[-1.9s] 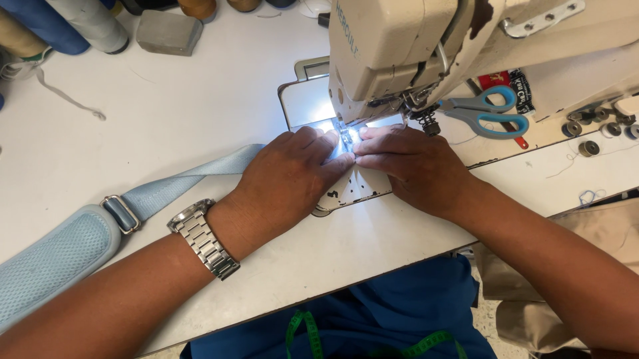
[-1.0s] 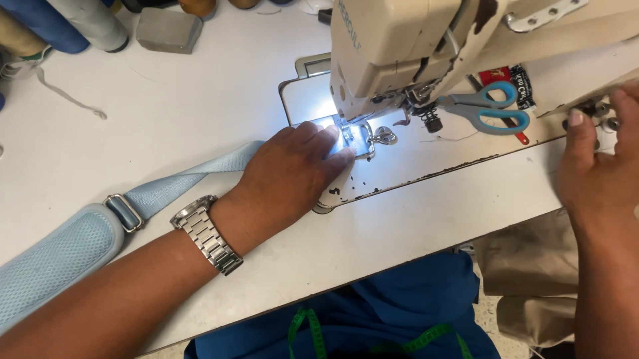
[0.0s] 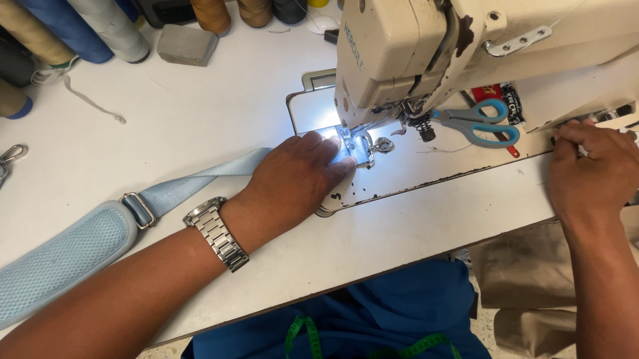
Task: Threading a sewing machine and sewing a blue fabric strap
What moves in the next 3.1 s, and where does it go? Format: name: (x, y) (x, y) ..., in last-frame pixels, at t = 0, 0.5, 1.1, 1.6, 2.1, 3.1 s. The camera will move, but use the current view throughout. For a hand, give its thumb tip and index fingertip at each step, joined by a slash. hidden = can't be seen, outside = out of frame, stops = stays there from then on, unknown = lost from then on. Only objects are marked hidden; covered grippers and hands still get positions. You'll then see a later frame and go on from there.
light blue padded shoulder strap: (64, 257) (66, 257) (67, 256) (71, 253) (77, 252) (79, 249)
right hand: (571, 138)/(560, 129) (573, 138)/(561, 129) (581, 135)/(569, 127) (576, 127)/(578, 124) (572, 129)/(580, 123) (366, 196)/(358, 178)

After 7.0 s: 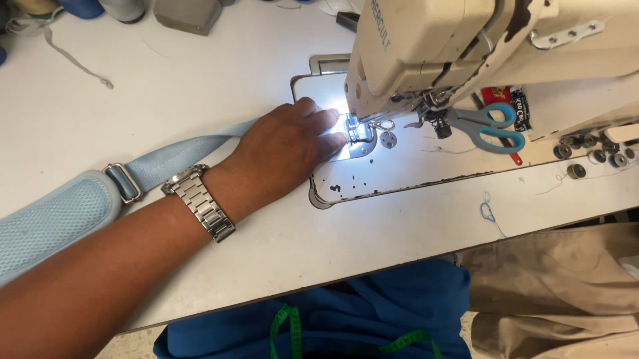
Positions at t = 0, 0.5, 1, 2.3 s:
light blue padded shoulder strap: (48, 225) (42, 231) (145, 282) (266, 263)
left hand: (326, 144)/(333, 142) (314, 158)/(325, 148) (374, 269)/(371, 230) (348, 170)/(333, 167)

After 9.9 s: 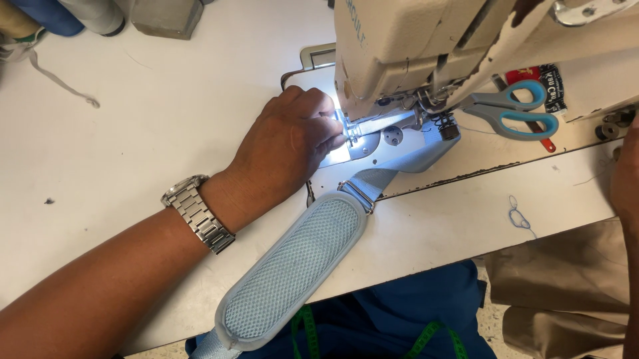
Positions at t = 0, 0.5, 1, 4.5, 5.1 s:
light blue padded shoulder strap: (292, 269) (291, 269) (291, 268) (291, 267) (292, 254)
left hand: (341, 138)/(330, 138) (339, 142)/(332, 140) (343, 145)/(331, 145) (339, 141)/(331, 140) (337, 133)/(335, 126)

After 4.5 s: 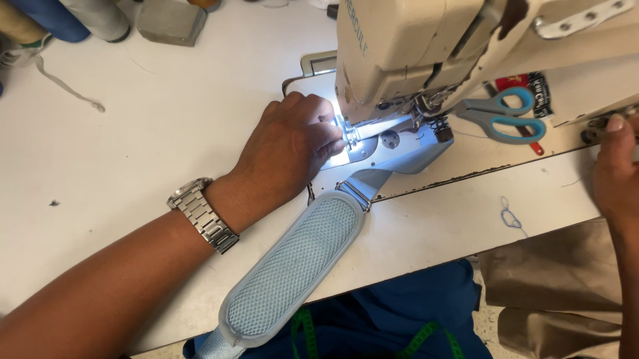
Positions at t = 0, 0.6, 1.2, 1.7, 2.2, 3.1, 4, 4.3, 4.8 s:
light blue padded shoulder strap: (292, 268) (292, 255) (290, 269) (295, 292) (301, 292) (298, 297) (299, 295) (299, 293) (297, 300)
blue and grey handled scissors: (487, 114) (487, 114) (487, 114) (487, 114) (507, 109) (451, 240) (465, 231) (464, 223) (464, 230)
left hand: (337, 146)/(330, 145) (335, 138)/(334, 131) (347, 184)/(340, 183) (343, 189)/(370, 183) (349, 197)/(357, 189) (330, 196)/(351, 199) (363, 211)/(365, 199) (356, 201)/(367, 194) (351, 182)/(362, 175)

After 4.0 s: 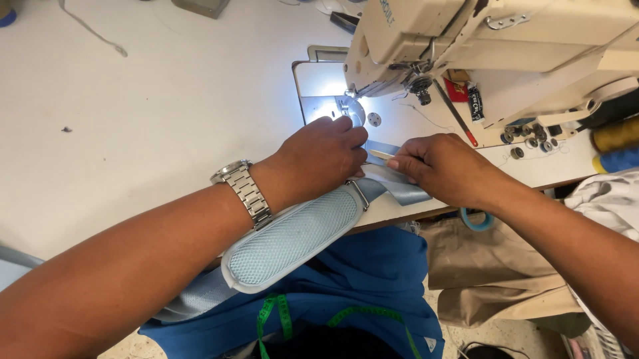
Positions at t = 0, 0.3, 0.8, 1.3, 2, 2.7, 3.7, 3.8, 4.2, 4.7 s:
light blue padded shoulder strap: (294, 237) (293, 237) (293, 239) (296, 238) (294, 240) (301, 240) (307, 249) (308, 250) (283, 279) outside
blue and grey handled scissors: (431, 179) (429, 175) (431, 176) (423, 177) (435, 193) (456, 163) (462, 143) (459, 140) (420, 194) (376, 291)
left hand: (354, 167)/(356, 158) (347, 160)/(357, 155) (348, 141)/(355, 137) (351, 151)/(358, 148) (348, 156)/(357, 154) (363, 161)/(346, 142) (349, 173)/(340, 171) (352, 175)/(344, 172) (365, 212)/(351, 213) (257, 289)/(268, 264)
right hand: (395, 161)/(396, 172) (397, 156)/(397, 168) (398, 154)/(400, 165) (392, 164)/(400, 170) (379, 168)/(388, 187) (402, 158)/(403, 161) (393, 149)/(397, 148) (389, 149)/(393, 147) (394, 187)/(393, 183) (328, 265)/(349, 249)

